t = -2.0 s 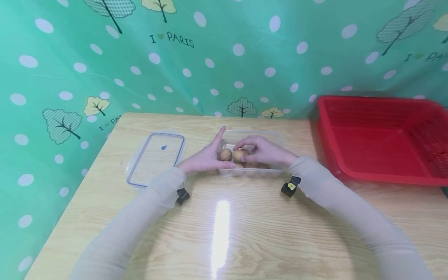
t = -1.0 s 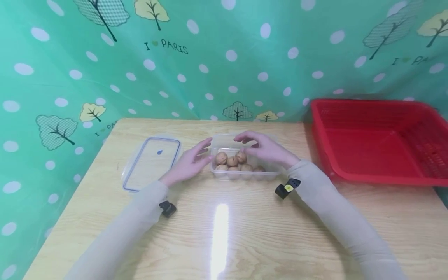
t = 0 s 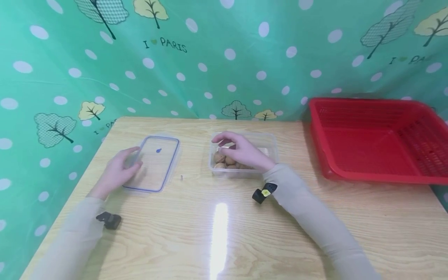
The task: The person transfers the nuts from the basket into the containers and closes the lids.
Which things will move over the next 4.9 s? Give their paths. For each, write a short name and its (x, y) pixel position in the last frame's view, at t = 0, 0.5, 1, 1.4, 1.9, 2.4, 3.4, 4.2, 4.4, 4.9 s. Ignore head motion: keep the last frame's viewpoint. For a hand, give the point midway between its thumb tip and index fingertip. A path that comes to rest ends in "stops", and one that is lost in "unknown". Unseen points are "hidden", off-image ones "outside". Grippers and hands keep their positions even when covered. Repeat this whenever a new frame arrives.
clear plastic lid with blue seal: (151, 164) (151, 164) (153, 163) (153, 164) (153, 164) (151, 163) (154, 150) (176, 133) (180, 141) (185, 143)
left hand: (136, 155) (126, 159) (128, 161) (129, 161) (127, 161) (126, 161) (126, 144) (145, 132) (144, 129) (153, 135)
right hand: (213, 147) (202, 147) (177, 157) (165, 162) (171, 159) (172, 163) (180, 146) (204, 130) (206, 130) (210, 134)

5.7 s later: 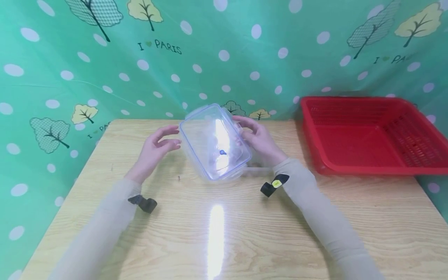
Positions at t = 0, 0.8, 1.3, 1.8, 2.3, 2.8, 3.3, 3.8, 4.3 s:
clear plastic lid with blue seal: (216, 142) (226, 144) (225, 125) (233, 140) (238, 141) (241, 145) (243, 149) (242, 149) (238, 145)
left hand: (174, 133) (192, 128) (189, 129) (198, 137) (201, 142) (204, 145) (207, 148) (207, 148) (204, 143)
right hand: (233, 125) (247, 127) (261, 129) (263, 132) (267, 131) (270, 136) (273, 141) (272, 143) (269, 139)

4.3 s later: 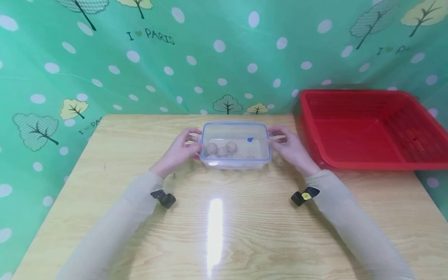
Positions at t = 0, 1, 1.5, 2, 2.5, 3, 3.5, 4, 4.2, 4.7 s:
left hand: (199, 140) (198, 139) (199, 139) (198, 142) (199, 142) (198, 141) (213, 129) (221, 124) (222, 124) (224, 127)
right hand: (268, 135) (267, 138) (267, 138) (266, 135) (266, 136) (265, 136) (266, 137) (265, 134) (260, 130) (236, 128)

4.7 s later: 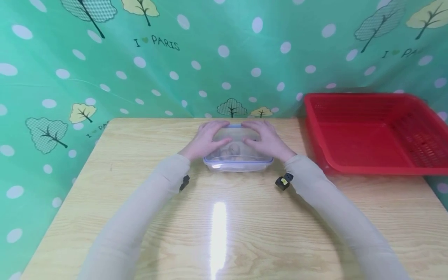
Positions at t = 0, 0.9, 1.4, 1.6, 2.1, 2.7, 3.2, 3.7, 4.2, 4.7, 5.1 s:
left hand: (228, 130) (230, 135) (232, 138) (232, 138) (232, 139) (231, 145) (232, 155) stops
right hand: (240, 131) (237, 133) (237, 136) (237, 136) (238, 137) (238, 136) (238, 136) (241, 148) (243, 155) stops

